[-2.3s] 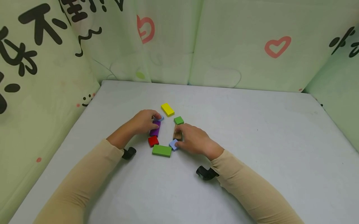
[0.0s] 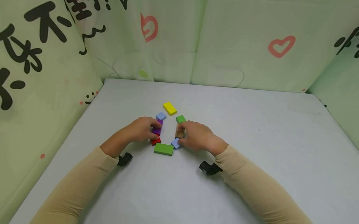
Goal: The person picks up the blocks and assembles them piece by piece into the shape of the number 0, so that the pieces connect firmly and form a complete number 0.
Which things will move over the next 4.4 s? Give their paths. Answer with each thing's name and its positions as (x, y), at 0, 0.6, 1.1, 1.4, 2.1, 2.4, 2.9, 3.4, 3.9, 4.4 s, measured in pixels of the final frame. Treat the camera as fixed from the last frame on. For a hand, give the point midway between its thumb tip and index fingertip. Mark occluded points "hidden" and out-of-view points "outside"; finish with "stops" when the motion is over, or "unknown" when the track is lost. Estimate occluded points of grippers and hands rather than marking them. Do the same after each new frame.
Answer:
right hand: (184, 136) (184, 116) (179, 110) (176, 107) (174, 108) (174, 108) (176, 106) (176, 107) (178, 109) (177, 111)

